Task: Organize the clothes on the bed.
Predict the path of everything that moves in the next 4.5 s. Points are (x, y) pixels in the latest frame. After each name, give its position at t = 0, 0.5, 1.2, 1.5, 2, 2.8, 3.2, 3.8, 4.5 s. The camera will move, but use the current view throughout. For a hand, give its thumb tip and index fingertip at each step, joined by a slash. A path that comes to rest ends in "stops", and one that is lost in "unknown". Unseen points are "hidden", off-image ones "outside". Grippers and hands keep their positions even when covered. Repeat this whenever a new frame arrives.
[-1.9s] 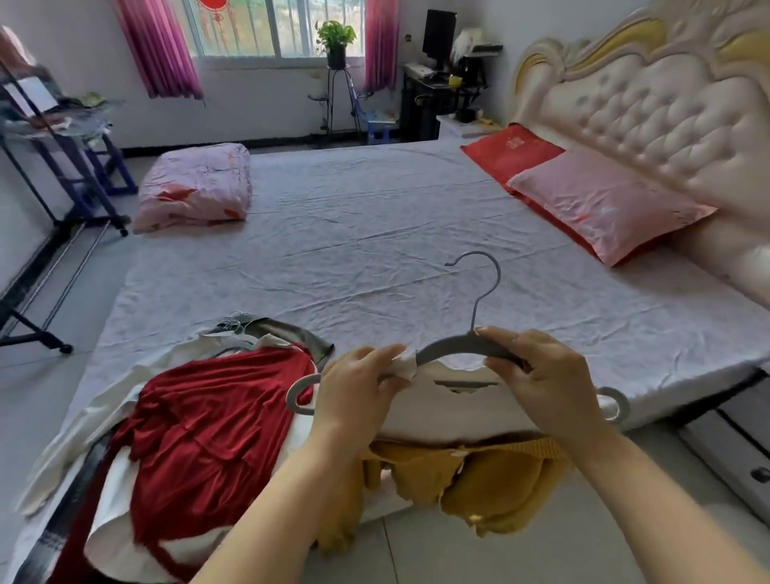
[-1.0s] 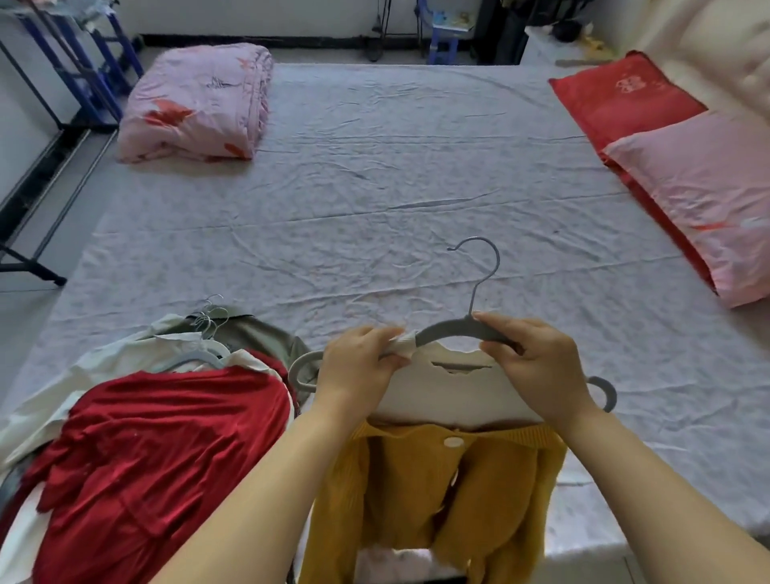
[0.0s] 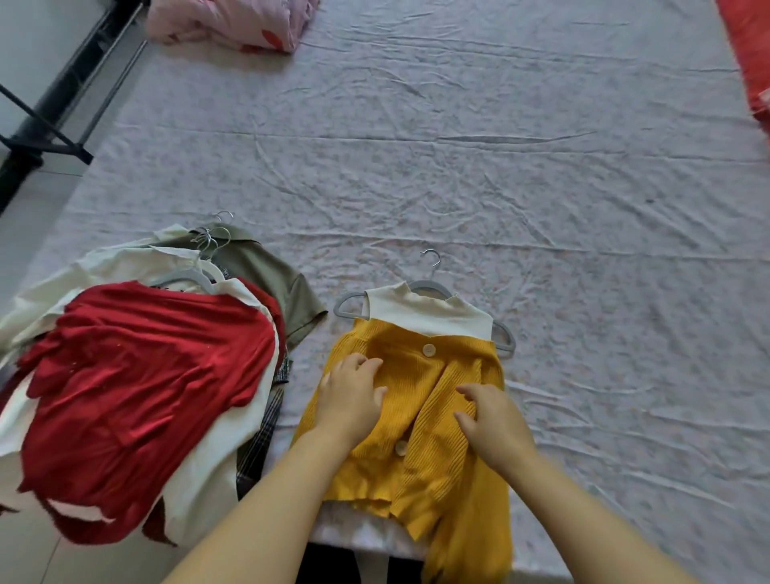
red short-sleeved top on hanger: (144, 391) (144, 391) (144, 391) (144, 391) (144, 391) (154, 390) (153, 415) (442, 490) (640, 495)
left hand: (384, 378)/(378, 350) (296, 430)/(289, 390) (41, 416)/(52, 376) (8, 380)/(20, 345) (81, 354)/(89, 332) (71, 315)/(64, 282) (25, 308)/(35, 288) (404, 476)/(414, 468) outside
right hand: (452, 405)/(455, 377) (414, 415)/(413, 381) (162, 394)/(175, 363) (133, 364)/(147, 338) (171, 291)/(179, 281) (129, 291)/(130, 276) (75, 338)/(74, 320) outside/(562, 580) outside

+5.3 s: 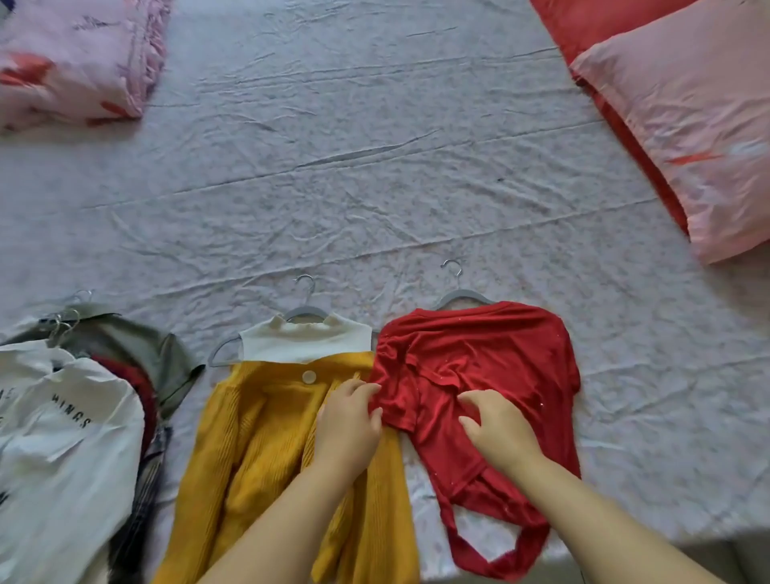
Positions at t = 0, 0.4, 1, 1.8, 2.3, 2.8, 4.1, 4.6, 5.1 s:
white lettered shirt on hanger: (60, 464) (60, 464) (60, 464) (56, 476) (36, 478) outside outside outside outside
left hand: (379, 400)/(378, 376) (225, 447)/(228, 412) outside outside outside outside outside outside outside
right hand: (460, 415)/(457, 392) (304, 424)/(305, 394) outside (25, 372)/(30, 358) (5, 380)/(10, 371) outside unknown

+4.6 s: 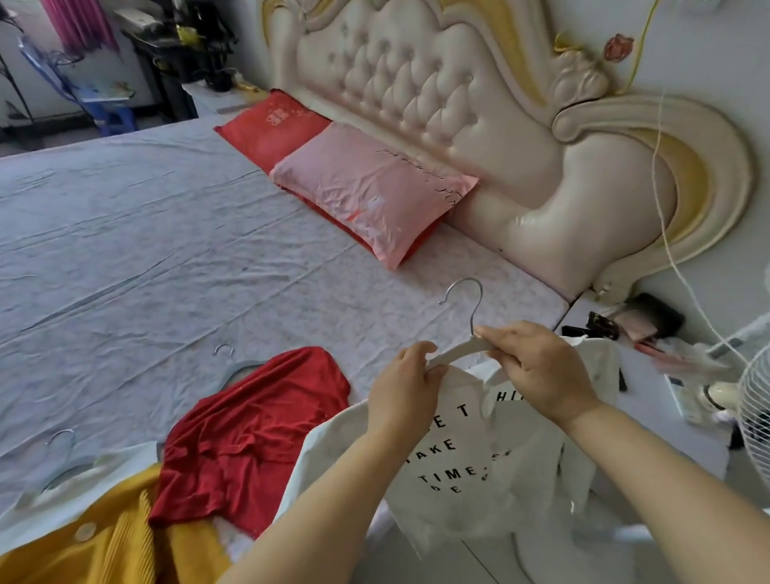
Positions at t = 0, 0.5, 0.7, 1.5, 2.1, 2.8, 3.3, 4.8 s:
white lettered shirt on hanger: (463, 452) (424, 345) (412, 331) (398, 339) (398, 339) (383, 371) (389, 363) (394, 359)
left hand: (438, 357)/(434, 340) (382, 297)/(382, 282) (366, 288)/(364, 274) (351, 324)/(339, 313) (293, 382)/(278, 367) (262, 550)/(249, 532) (333, 441)/(325, 418) outside
right hand: (494, 356)/(477, 326) (428, 277)/(415, 264) (404, 269)/(393, 263) (392, 317)/(383, 316) (341, 357)/(328, 354) (299, 473)/(289, 479) (360, 388)/(354, 394) (254, 518)/(212, 500)

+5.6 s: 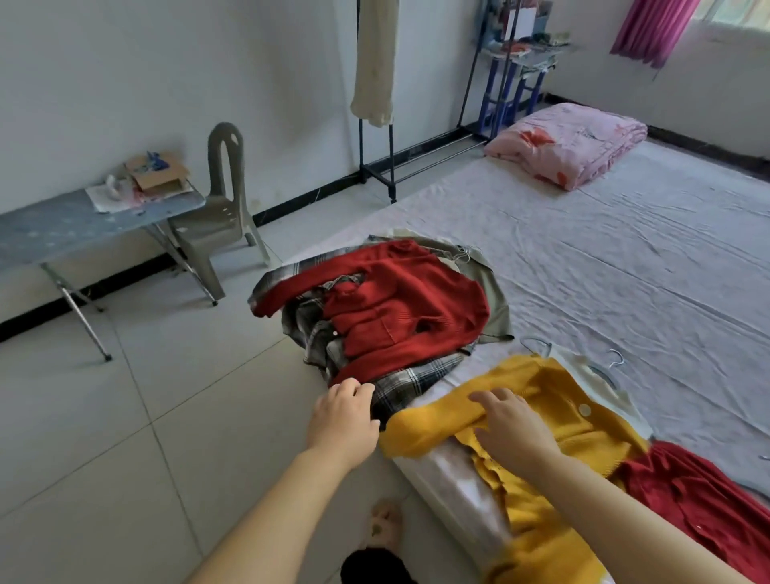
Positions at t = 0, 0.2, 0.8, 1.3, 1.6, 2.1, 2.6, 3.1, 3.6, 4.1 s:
dark red long-sleeved sweater on hanger: (397, 307) (397, 307) (397, 307) (397, 307) (397, 307) (401, 335) (392, 311) (420, 344) (524, 463) (513, 452)
left hand: (380, 409)/(373, 376) (369, 336)/(365, 309) (382, 243)/(388, 230) (394, 229)/(402, 221) (404, 249)/(412, 243) (415, 254)/(422, 250) (423, 223)/(432, 215) (463, 217)/(467, 223) (556, 265)/(555, 274) (561, 321)/(576, 309)
right hand: (473, 423)/(465, 386) (441, 358)/(438, 330) (431, 271)/(441, 259) (430, 256)/(439, 252) (448, 257)/(451, 255) (450, 262)/(456, 264) (441, 230)/(445, 232) (472, 241)/(481, 238) (583, 286)/(597, 272) (612, 350)/(623, 342)

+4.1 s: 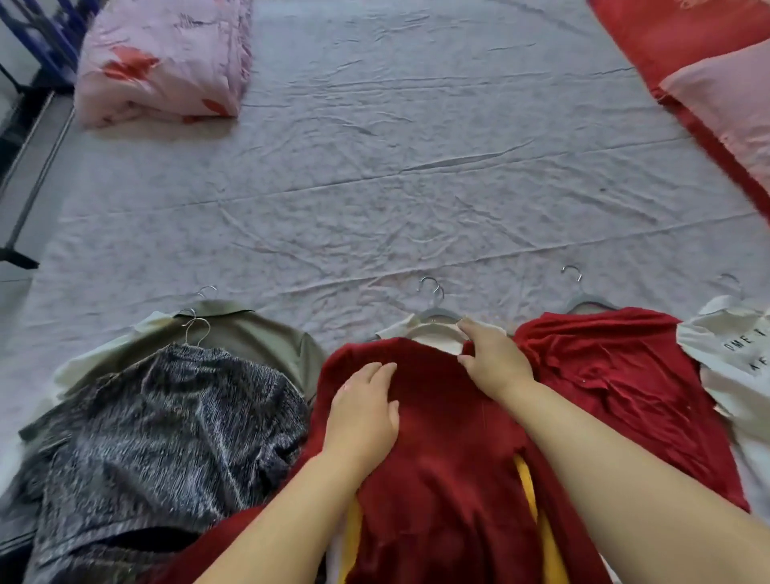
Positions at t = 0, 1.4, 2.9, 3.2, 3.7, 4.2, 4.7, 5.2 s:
dark red long-sleeved sweater on hanger: (439, 458) (425, 438) stops
gray speckled cutout top on hanger: (168, 446) (168, 446) (190, 460) (169, 455) (105, 484) outside outside outside
left hand: (395, 395)/(392, 354) (72, 456)/(83, 419) (146, 439)/(151, 412) (113, 399)/(96, 361) (19, 443)/(39, 413) outside unknown
right hand: (458, 355)/(455, 329) (184, 426)/(193, 398) (218, 395)/(218, 370) (175, 404)/(175, 377) (114, 473)/(104, 415) outside unknown

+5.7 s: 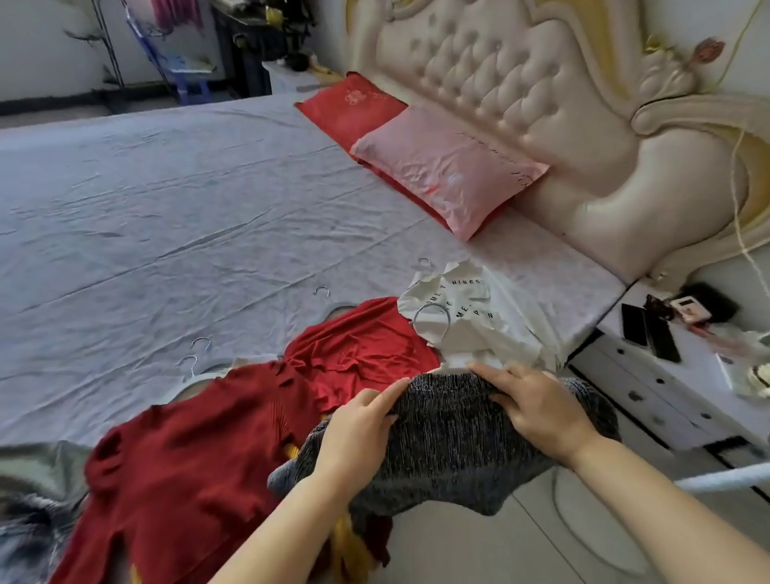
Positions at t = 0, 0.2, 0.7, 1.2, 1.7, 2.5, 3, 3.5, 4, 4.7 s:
gray speckled cutout top on hanger: (445, 446) (418, 407) (377, 362) (352, 366) stops
black and white plaid shirt on hanger: (30, 530) (30, 530) (30, 530) (30, 530) (30, 530) (30, 530) (30, 530) (30, 530) outside outside
left hand: (391, 410)/(408, 369) (372, 370)/(383, 335) (334, 325)/(320, 300) (328, 353)/(314, 340) (234, 421)/(202, 405) outside outside outside outside outside
right hand: (487, 388)/(468, 350) (450, 341)/(428, 312) (377, 291)/(362, 269) (371, 331)/(360, 326) (289, 369)/(268, 361) outside outside outside outside outside

